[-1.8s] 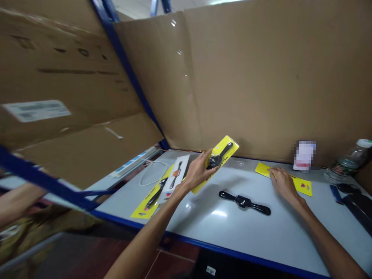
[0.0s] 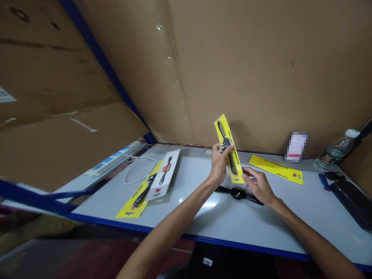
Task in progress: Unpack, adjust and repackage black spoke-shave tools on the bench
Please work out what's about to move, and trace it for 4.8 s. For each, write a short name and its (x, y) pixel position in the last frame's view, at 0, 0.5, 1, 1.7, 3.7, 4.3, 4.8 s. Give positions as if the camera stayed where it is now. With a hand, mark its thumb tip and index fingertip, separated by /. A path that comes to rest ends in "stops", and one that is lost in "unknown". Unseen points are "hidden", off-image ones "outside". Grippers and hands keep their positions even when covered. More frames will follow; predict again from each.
yellow and white backing card: (229, 149) (225, 159) (221, 162) (224, 169) (218, 164) (218, 164) (216, 170)
left hand: (233, 145)/(225, 145) (214, 141)/(229, 146) (209, 144)/(228, 149) (215, 149)/(229, 150) (212, 150)/(222, 146) (211, 145)/(225, 145) (206, 146)/(220, 145)
right hand: (241, 175)/(236, 172) (242, 180)/(234, 172) (237, 185)/(230, 184) (226, 192)/(225, 190) (233, 181)/(231, 174) (230, 187)/(230, 183) (228, 197)/(228, 191)

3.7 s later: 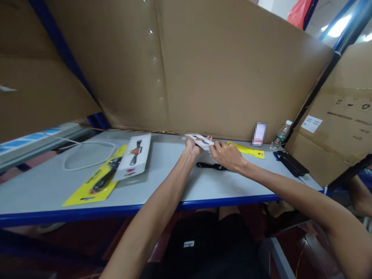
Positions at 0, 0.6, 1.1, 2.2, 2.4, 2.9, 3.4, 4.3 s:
yellow and white backing card: (201, 142) (199, 143) (198, 148) (240, 146) (246, 146) (248, 153) stops
black spokeshave: hidden hidden hidden (190, 140) (189, 139) (207, 142) (208, 142) (210, 144)
clear plastic blister: hidden hidden hidden (190, 142) (189, 141) (206, 143) (206, 140) (207, 143)
left hand: (189, 135)/(200, 132) (188, 131)/(202, 132) (182, 132)/(196, 131) (172, 134)/(186, 133) (173, 135)/(186, 134) (196, 130)/(207, 135) unknown
right hand: (216, 151)/(213, 149) (213, 159)/(211, 158) (213, 163)/(210, 163) unknown

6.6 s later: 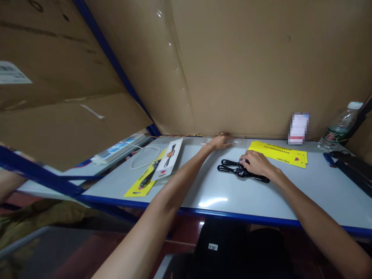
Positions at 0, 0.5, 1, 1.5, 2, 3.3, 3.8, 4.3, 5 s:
clear plastic blister: (228, 142) (226, 145) (225, 143) (223, 143) (221, 143) stops
left hand: (233, 144)/(234, 138) (233, 148)/(235, 141) (222, 149)/(226, 135) (220, 148)/(224, 137) (216, 149)/(221, 138) (213, 135)/(208, 131) (220, 141)/(215, 138) (222, 142)/(221, 137) (222, 140)/(220, 139)

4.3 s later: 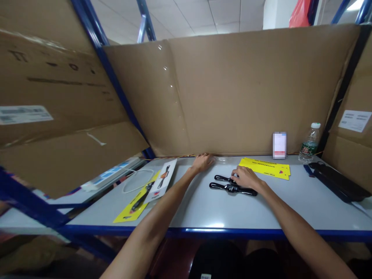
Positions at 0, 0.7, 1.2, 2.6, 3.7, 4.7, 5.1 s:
clear plastic blister: (213, 160) (213, 160) (208, 160) (197, 164) (197, 164) hidden hidden
yellow and white backing card: (163, 180) (163, 180) (163, 180) (172, 176) (219, 154) (207, 166) (207, 167)
left hand: (214, 160)/(213, 156) (214, 158)/(213, 158) (211, 157)/(209, 154) (183, 169)/(174, 167) (217, 146)/(223, 148) (197, 158)/(208, 153) (196, 158)/(206, 154)
right hand: (232, 177)/(232, 178) (232, 177)/(232, 178) (236, 168)/(239, 174) (244, 164)/(246, 167) (225, 171)/(223, 171) (219, 170)/(223, 176) (222, 170)/(229, 172)

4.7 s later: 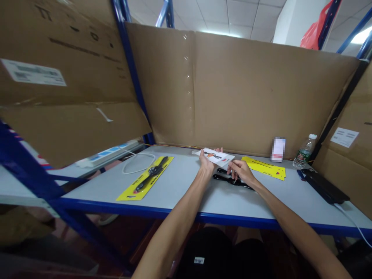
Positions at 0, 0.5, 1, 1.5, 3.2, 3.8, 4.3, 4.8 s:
yellow and white backing card: (216, 157) (217, 158) (215, 156) (214, 156) hidden (269, 183) (272, 184) (263, 167)
clear plastic blister: hidden hidden hidden hidden (200, 152) (198, 160) stops
left hand: (202, 149)/(213, 147) (201, 150)/(211, 148) (201, 150)/(210, 149) (201, 148)/(209, 148) (189, 154)/(199, 149) (181, 157)/(193, 151) (184, 157)/(197, 151) (184, 158)/(197, 152)
right hand: (228, 162)/(228, 169) (229, 163)/(234, 166) (232, 160)/(235, 163) (234, 159)/(235, 160) unknown

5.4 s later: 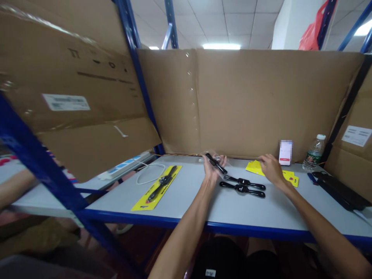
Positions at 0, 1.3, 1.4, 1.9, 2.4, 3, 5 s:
black spokeshave: (216, 164) (226, 162) (229, 161) (236, 162) (237, 163) (241, 167) (273, 156)
clear plastic blister: (216, 164) (225, 162) (228, 160) (235, 161) (237, 163) (240, 168) (215, 161)
left hand: (203, 156)/(214, 155) (218, 153)/(227, 152) (222, 152)/(230, 153) (231, 152)/(239, 154) (235, 153)/(240, 157) (239, 155)/(241, 159) (218, 163)/(219, 158)
right hand: (262, 160)/(257, 160) (233, 167)/(232, 165) (233, 165)/(233, 163) (236, 164)/(238, 166) (239, 162)/(239, 163) (242, 161)/(238, 167) (274, 152)/(273, 152)

